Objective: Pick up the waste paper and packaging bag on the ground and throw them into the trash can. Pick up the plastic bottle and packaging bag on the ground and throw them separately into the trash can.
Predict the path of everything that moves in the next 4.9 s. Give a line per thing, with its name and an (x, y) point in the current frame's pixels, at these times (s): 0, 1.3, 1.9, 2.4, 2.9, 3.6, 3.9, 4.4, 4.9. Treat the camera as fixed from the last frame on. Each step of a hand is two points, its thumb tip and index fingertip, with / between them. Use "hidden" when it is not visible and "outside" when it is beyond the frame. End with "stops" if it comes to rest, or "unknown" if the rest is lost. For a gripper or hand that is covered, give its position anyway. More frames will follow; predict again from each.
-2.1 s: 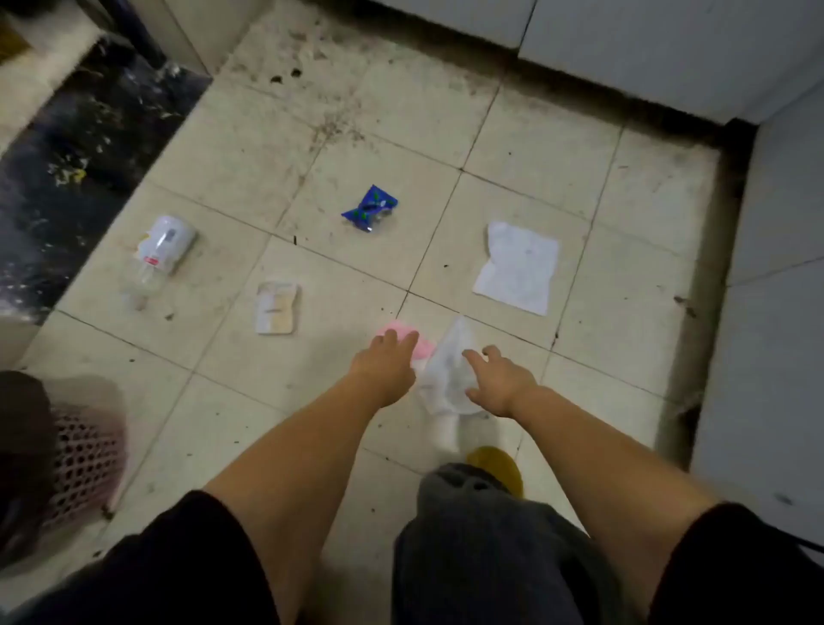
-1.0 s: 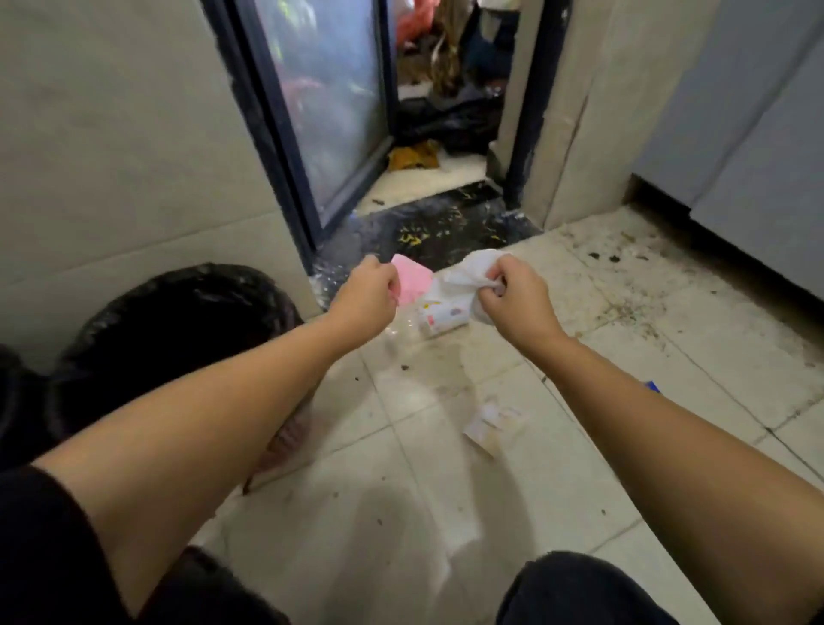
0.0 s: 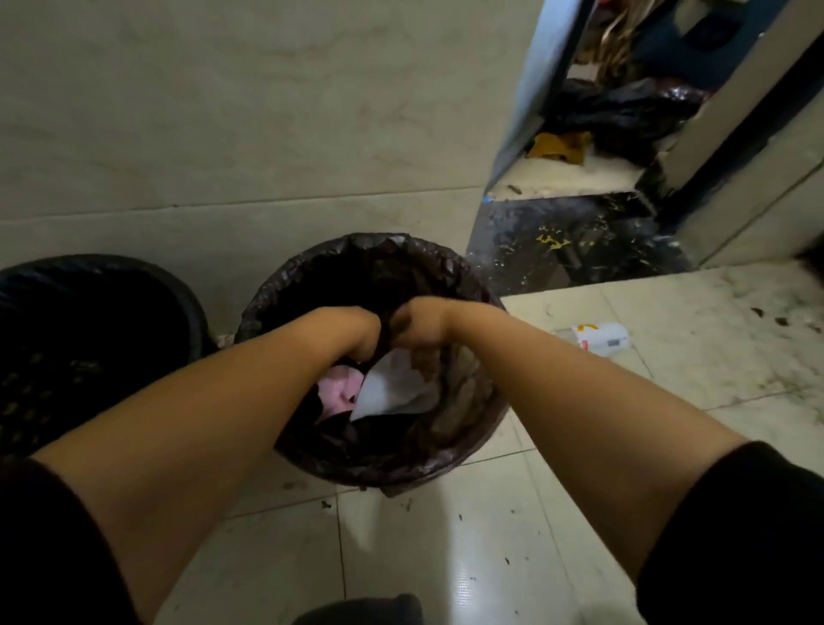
small white and beige wrapper: hidden (624, 479) (714, 330) (377, 309) (341, 392) hidden hidden hidden (341, 381)
white tissue: hidden outside outside (439, 274) (411, 385) (398, 373) stops
clear bottle with white label: (594, 339) (594, 339) (594, 339) (594, 339) (594, 339) (594, 339) (599, 340) (609, 348) (378, 203)
blue snack wrapper: (822, 499) (822, 499) (822, 499) (822, 499) (822, 499) (822, 499) (793, 501) (714, 345) (486, 244)
left hand: (365, 363)/(358, 357) (654, 517)/(639, 500) (716, 358)/(719, 342) (375, 325)/(384, 292) (341, 371)/(351, 377) (634, 358)/(635, 327) (600, 372)/(597, 327) (638, 355)/(580, 336) (422, 147)/(376, 164)
right hand: (396, 344)/(392, 336) outside outside (454, 328)/(440, 310) (411, 372)/(402, 367) (779, 435)/(758, 403) (822, 515)/(800, 475) (725, 361)/(734, 343) (507, 260)/(502, 229)

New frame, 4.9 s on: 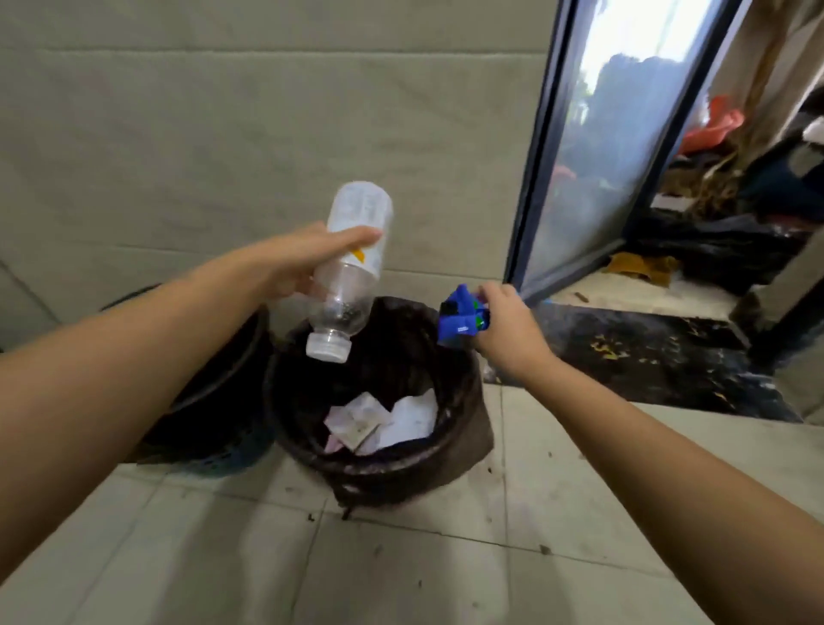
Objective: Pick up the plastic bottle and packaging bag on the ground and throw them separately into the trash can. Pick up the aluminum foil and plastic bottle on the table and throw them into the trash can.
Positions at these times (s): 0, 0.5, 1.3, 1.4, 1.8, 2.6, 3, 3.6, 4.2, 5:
clear bottle with white label: (350, 264) (126, 304) (240, 389) (243, 392) (214, 403) stops
blue snack wrapper: (462, 317) (372, 426) stops
left hand: (385, 236)/(370, 245) (155, 275)/(153, 285) (239, 407)/(227, 372) (242, 413)/(232, 373) (210, 348)/(204, 334) outside unknown
right hand: (469, 330)/(471, 306) (323, 369)/(329, 338) (174, 425)/(205, 419) (170, 423)/(203, 418) (160, 375)/(196, 386) outside unknown

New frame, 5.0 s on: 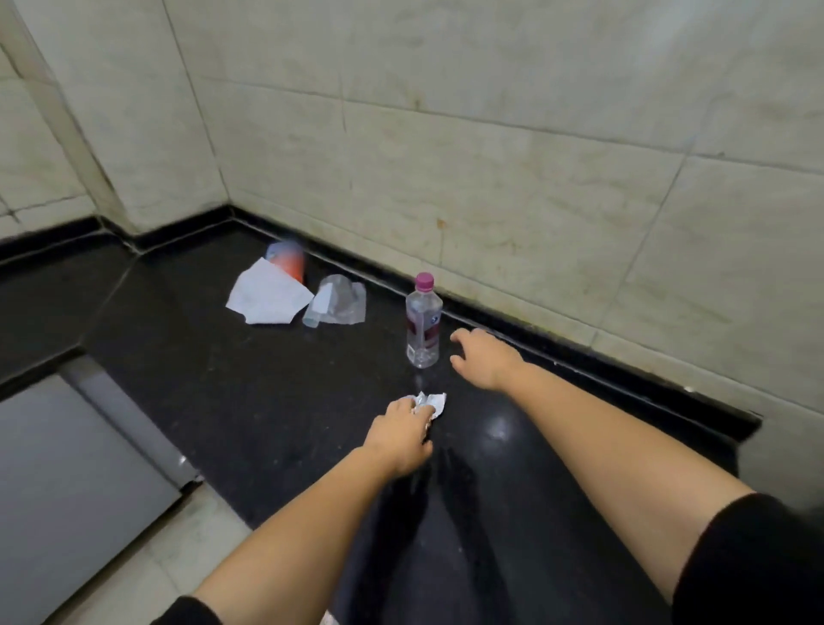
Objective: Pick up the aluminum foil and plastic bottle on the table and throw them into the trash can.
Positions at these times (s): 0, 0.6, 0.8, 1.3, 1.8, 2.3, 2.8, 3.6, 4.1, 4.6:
crumpled aluminum foil: (429, 406) (390, 398) (357, 389) (330, 384) (329, 409) outside hidden hidden hidden hidden
clear bottle with pink cap: (424, 323) (368, 302) (342, 323) (327, 334) (394, 335) (258, 534) hidden hidden hidden hidden
left hand: (428, 440)/(428, 410) (395, 404)/(393, 385) (363, 385)/(357, 376) (334, 377)/(323, 374) (332, 396)/(318, 392) outside unknown
right hand: (451, 357)/(454, 339) (375, 289)/(395, 250) (363, 316)/(380, 280) (327, 345)/(329, 312) (391, 345)/(404, 317) (257, 562)/(277, 514) unknown

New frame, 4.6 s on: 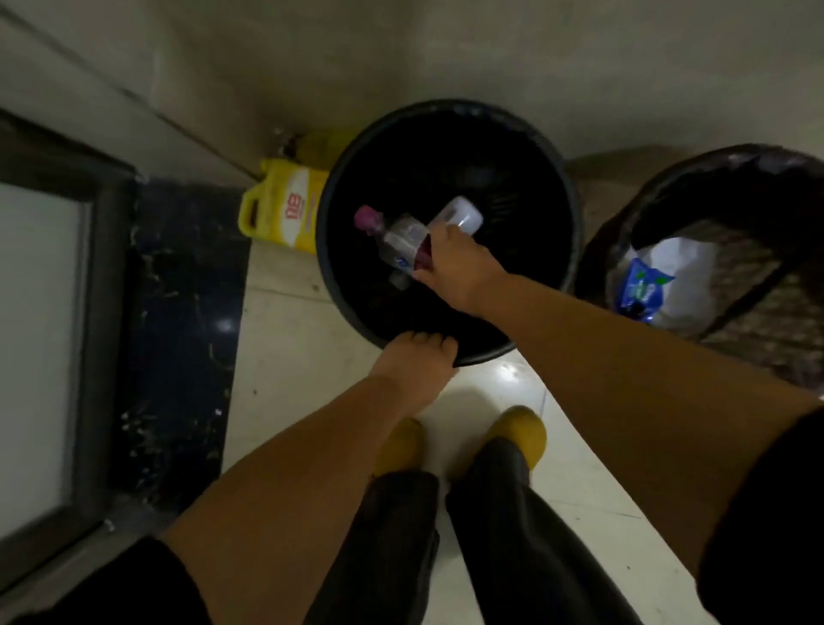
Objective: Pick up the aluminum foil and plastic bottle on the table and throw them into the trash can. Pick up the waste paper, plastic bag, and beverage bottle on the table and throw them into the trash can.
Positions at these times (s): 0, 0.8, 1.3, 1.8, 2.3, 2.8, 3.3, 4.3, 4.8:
clear bottle with pink cap: (415, 246) (434, 277) stops
left hand: (453, 361)/(444, 334) (468, 356)/(453, 285) unknown
right hand: (417, 270)/(434, 231) (560, 248)/(586, 177) unknown

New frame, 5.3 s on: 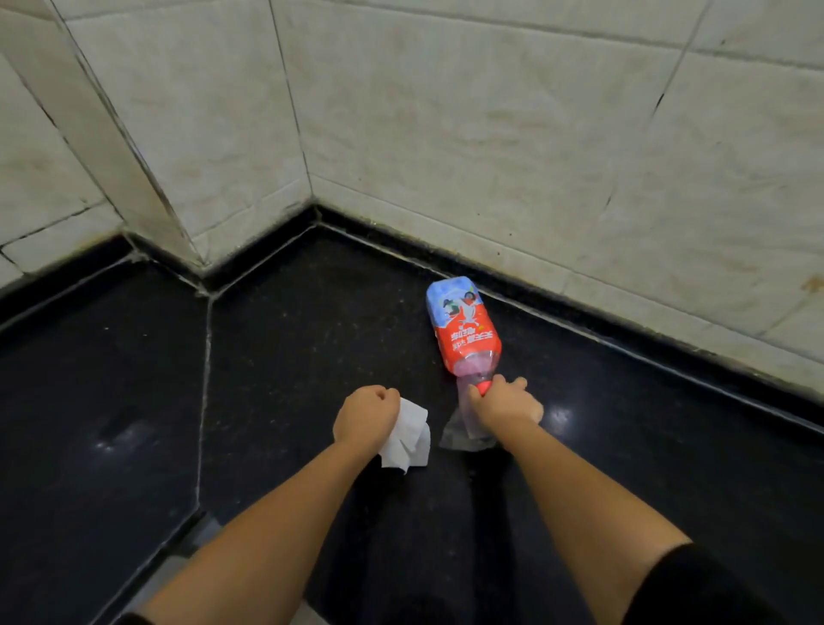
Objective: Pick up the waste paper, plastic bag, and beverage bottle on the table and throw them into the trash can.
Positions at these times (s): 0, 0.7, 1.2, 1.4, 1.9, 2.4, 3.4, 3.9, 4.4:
white tissue: (406, 436) (395, 487) outside hidden hidden hidden hidden hidden hidden
clear plastic bag: (467, 423) (492, 448) outside outside hidden hidden hidden hidden outside
red and blue beverage bottle: (465, 330) (447, 342) outside outside hidden hidden hidden hidden hidden
left hand: (385, 393)/(384, 414) (366, 427)/(376, 456) outside unknown
right hand: (476, 383)/(500, 384) (480, 388)/(501, 386) outside outside unknown

